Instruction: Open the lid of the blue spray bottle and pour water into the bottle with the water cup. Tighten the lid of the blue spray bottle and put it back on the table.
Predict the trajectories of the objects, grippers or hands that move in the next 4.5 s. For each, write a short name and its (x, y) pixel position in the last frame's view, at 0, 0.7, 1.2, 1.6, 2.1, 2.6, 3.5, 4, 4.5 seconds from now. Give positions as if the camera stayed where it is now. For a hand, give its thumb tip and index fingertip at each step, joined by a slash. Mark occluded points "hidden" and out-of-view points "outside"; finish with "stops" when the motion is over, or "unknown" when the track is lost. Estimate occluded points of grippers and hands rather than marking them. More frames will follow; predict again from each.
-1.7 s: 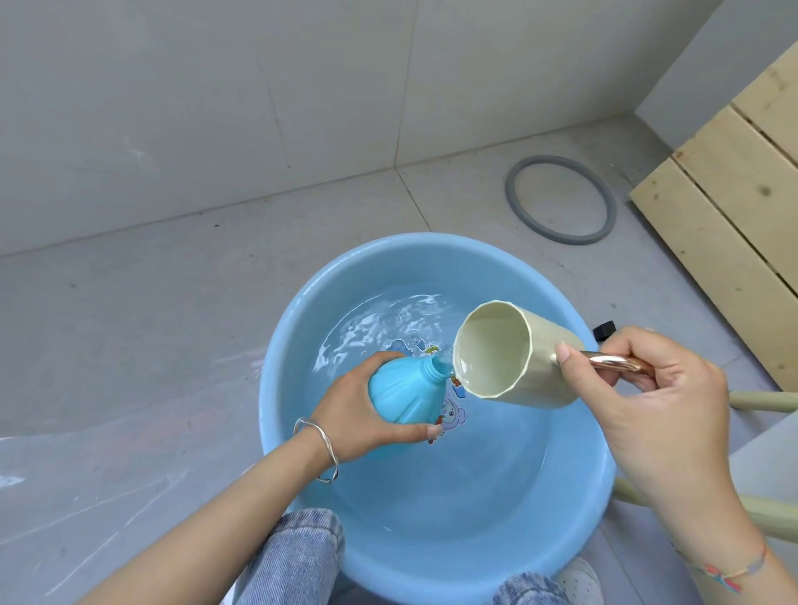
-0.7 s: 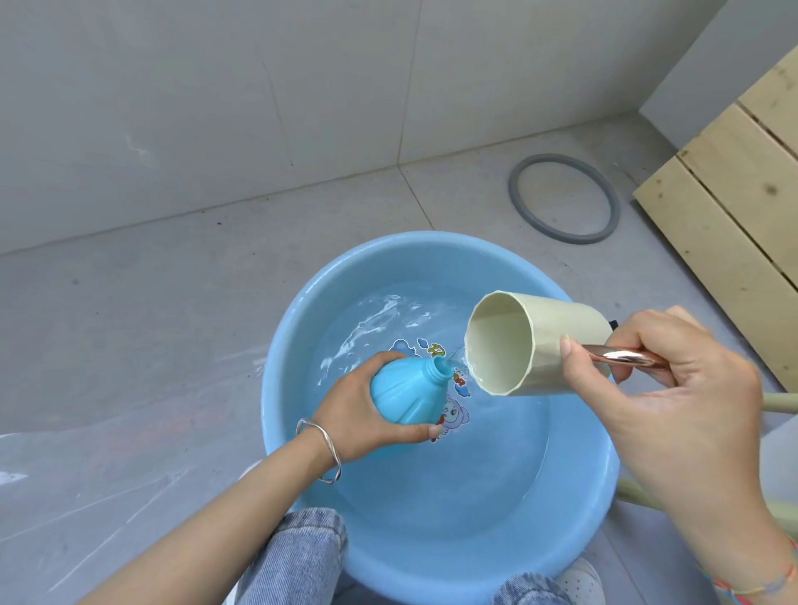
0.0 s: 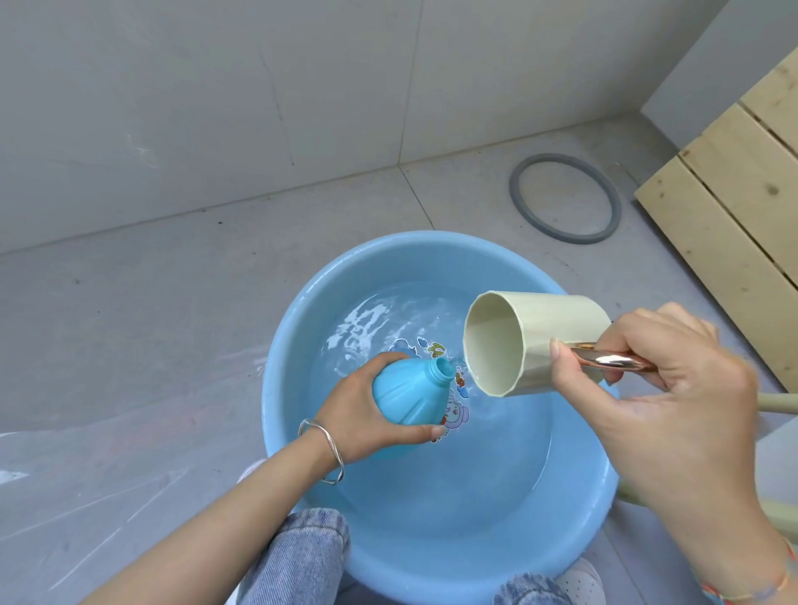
blue spray bottle: (411, 394) (411, 390) (413, 386) (439, 383) hidden hidden hidden hidden hidden
cream cup with metal ring handle: (534, 343) (542, 349) (531, 385) (604, 426) hidden hidden hidden hidden hidden
left hand: (441, 434)/(418, 366) (445, 429)/(419, 359) (452, 419)/(418, 352) (494, 416)/(449, 330) unknown
right hand: (562, 345)/(603, 381) (536, 358)/(557, 389) (570, 375)/(597, 424) (687, 458)/(658, 500) unknown

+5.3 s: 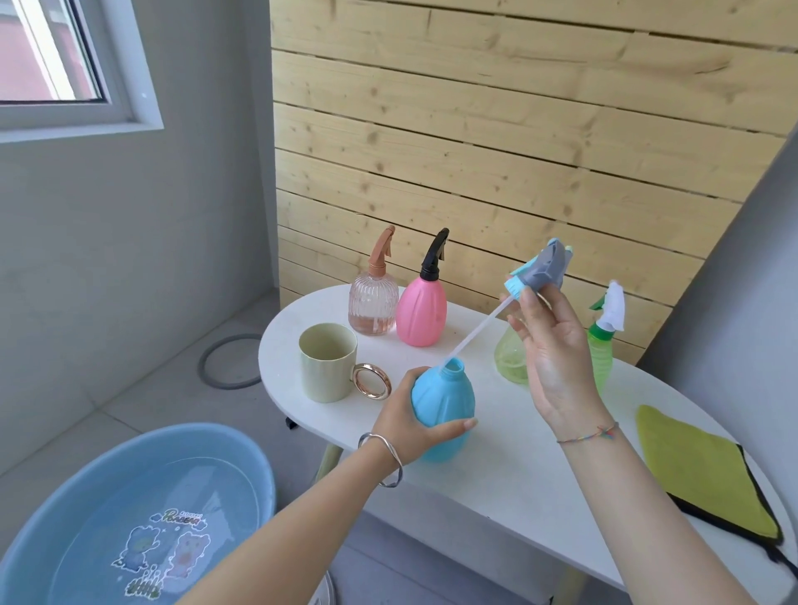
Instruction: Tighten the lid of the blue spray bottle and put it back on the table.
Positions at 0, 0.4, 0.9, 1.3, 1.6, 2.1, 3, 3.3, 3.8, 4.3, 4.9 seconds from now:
blue spray bottle: (443, 409) (443, 408) (443, 410) (442, 408) (443, 408) (443, 408) (444, 410) (443, 410) (443, 410) (454, 413) (476, 425)
gray and blue spray head: (542, 267) (497, 295) (461, 338) (463, 337) (465, 335) (472, 352) (445, 343) (452, 336) (462, 336) (470, 341) (507, 348)
left hand: (475, 423)/(439, 372) (474, 423)/(439, 371) (475, 423)/(439, 371) (476, 420)/(439, 372) (474, 419)/(437, 373) (473, 420)/(436, 371) (474, 419)/(435, 371) (477, 424)/(437, 373) (473, 420)/(435, 374) (487, 427)/(447, 358) (484, 436)/(449, 354)
right hand: (525, 290)/(522, 276) (483, 323)/(486, 304) (448, 375)/(454, 351) (439, 366)/(448, 349) (483, 344)/(495, 362) (521, 337)/(497, 339) (430, 370)/(451, 350) (430, 366)/(452, 358) (440, 364)/(446, 350) (446, 367)/(455, 356) (482, 374)/(490, 362)

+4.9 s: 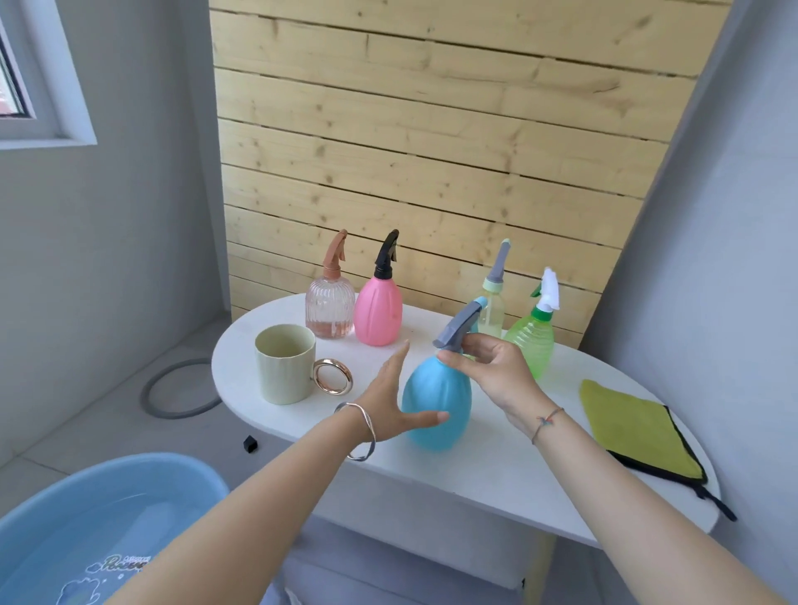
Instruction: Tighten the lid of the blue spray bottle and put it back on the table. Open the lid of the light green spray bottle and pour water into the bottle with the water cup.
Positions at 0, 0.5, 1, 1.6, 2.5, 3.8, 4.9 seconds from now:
blue spray bottle: (436, 402) (446, 398) (446, 395) (439, 399) (423, 320) stops
gray and blue spray head: (459, 326) (467, 326) (461, 323) (460, 324) (441, 267) stops
light green translucent spray bottle: (489, 319) (489, 319) (489, 319) (489, 319) (489, 319) (489, 319) (471, 396)
left hand: (445, 414)/(407, 344) (472, 429)/(417, 361) (473, 405)/(434, 368) (406, 362)/(387, 333) (394, 284)/(377, 271) (417, 288)/(392, 272) (488, 358)/(496, 362)
right hand: (438, 353)/(445, 341) (446, 350)/(448, 337) (440, 351)/(442, 333) (433, 356)/(442, 339) (423, 288)/(428, 286) (483, 296)/(519, 266) (495, 291)/(473, 292)

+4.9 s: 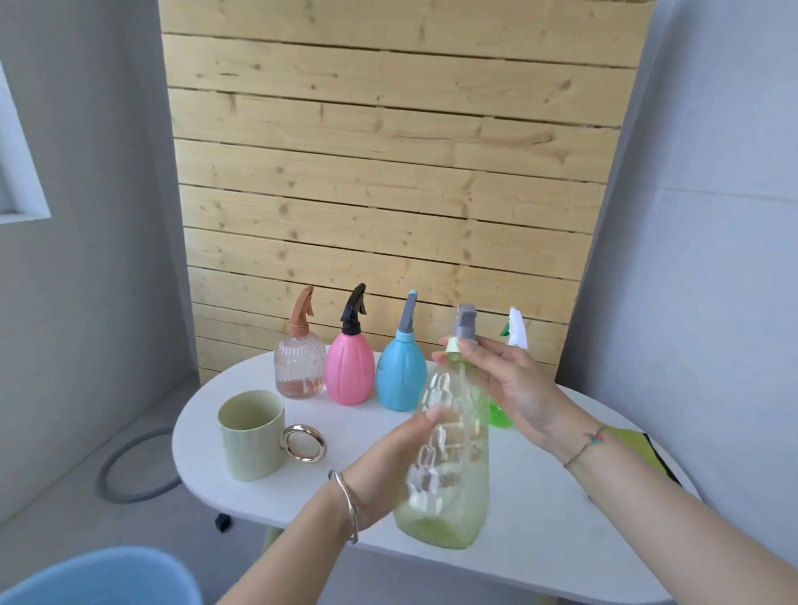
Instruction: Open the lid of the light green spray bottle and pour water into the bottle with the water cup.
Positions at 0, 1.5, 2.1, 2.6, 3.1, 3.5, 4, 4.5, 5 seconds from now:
cream cup with metal ring handle: (252, 433) (252, 433) (252, 433) (252, 433) (252, 433) (252, 433) (252, 433) (256, 429) (132, 443)
light green translucent spray bottle: (446, 455) (419, 459) (411, 451) (394, 480) (354, 493) (328, 498) (317, 500) (234, 493) outside
gray and pale green spray head: (464, 328) (435, 325) (445, 312) (509, 239) (428, 334) (390, 420) (387, 444) (397, 437) (397, 437)
left hand: (457, 417)/(469, 415) (408, 368)/(447, 391) (418, 369)/(453, 393) (425, 417)/(431, 425) (376, 429)/(388, 432) (348, 433)/(362, 435) (340, 437)/(345, 442) (236, 434)/(257, 433) outside
right hand: (458, 345)/(438, 345) (429, 345)/(402, 349) (449, 327)/(414, 330) (500, 250)/(487, 250) (429, 344)/(417, 355) (389, 439)/(384, 443) (386, 446)/(388, 450) (308, 425)/(308, 433) (230, 420)/(221, 443)

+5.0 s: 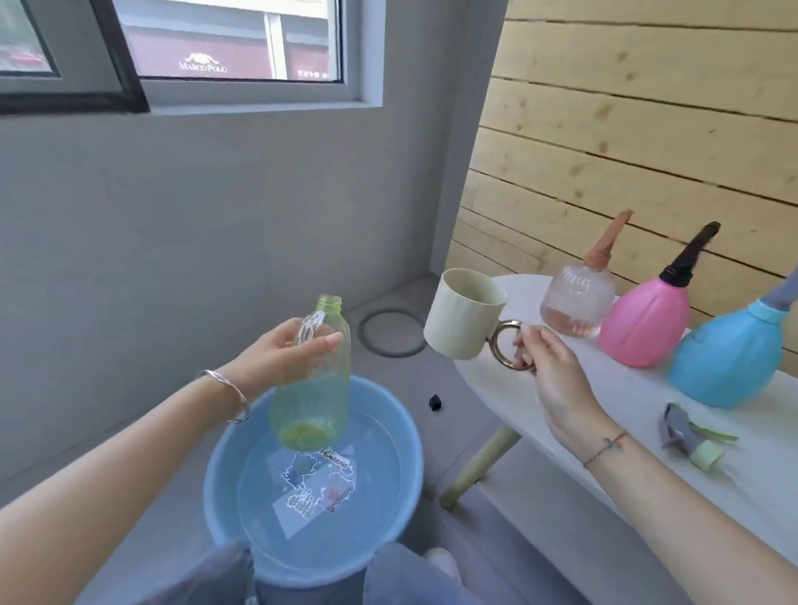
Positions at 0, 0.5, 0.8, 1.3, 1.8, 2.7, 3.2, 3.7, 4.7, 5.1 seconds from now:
cream cup with metal ring handle: (465, 313) (333, 394) (351, 430) (350, 441) (338, 441) (331, 408) (331, 406) (331, 402) (324, 395) (323, 395)
light green translucent spray bottle: (313, 378) (260, 420) (267, 427) (274, 441) (268, 450) (290, 456) (293, 458) (294, 458) stops
left hand: (347, 340)/(339, 335) (284, 393)/(281, 387) (284, 406)/(281, 401) (288, 422)/(286, 415) (283, 428)/(283, 424) (316, 456)/(305, 438) (318, 462)/(307, 440) stops
right hand: (525, 328)/(515, 346) (352, 380)/(355, 398) (359, 411)/(374, 427) (357, 430)/(371, 435) (365, 425)/(379, 433) (366, 397)/(382, 404) (354, 395)/(382, 405) (360, 389)/(381, 397) (350, 385)/(375, 391) (347, 388)/(368, 392)

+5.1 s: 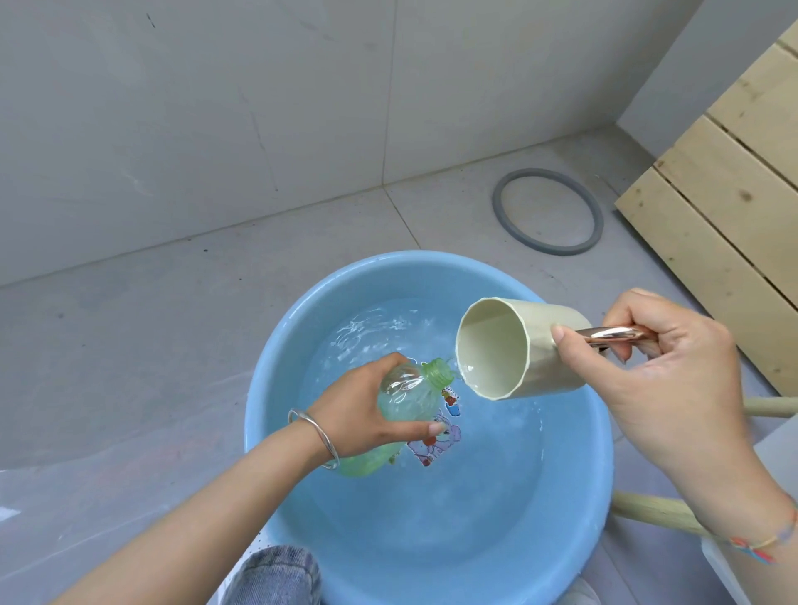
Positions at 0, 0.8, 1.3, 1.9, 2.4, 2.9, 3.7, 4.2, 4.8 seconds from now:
cream cup with metal ring handle: (521, 349) (515, 342) (512, 334) (510, 322) (502, 318) (502, 390) (502, 421) (509, 379) (507, 362)
light green translucent spray bottle: (397, 409) (397, 414) (396, 414) (395, 415) (391, 415) (373, 410) (369, 408) (380, 412) (393, 413)
left hand: (442, 427)/(419, 380) (447, 432)/(421, 379) (445, 430)/(421, 372) (442, 426)/(418, 368) (439, 425)/(415, 370) (428, 414)/(394, 373) (425, 404)/(395, 368) (439, 419)/(405, 374) (442, 432)/(417, 382)
right hand: (557, 333)/(620, 364) (548, 330)/(599, 362) (539, 332)/(589, 361) (528, 327)/(578, 366) (530, 329)/(575, 368) (505, 367)/(541, 395) (511, 394)/(555, 416) (567, 353)/(602, 401) (550, 342)/(615, 384)

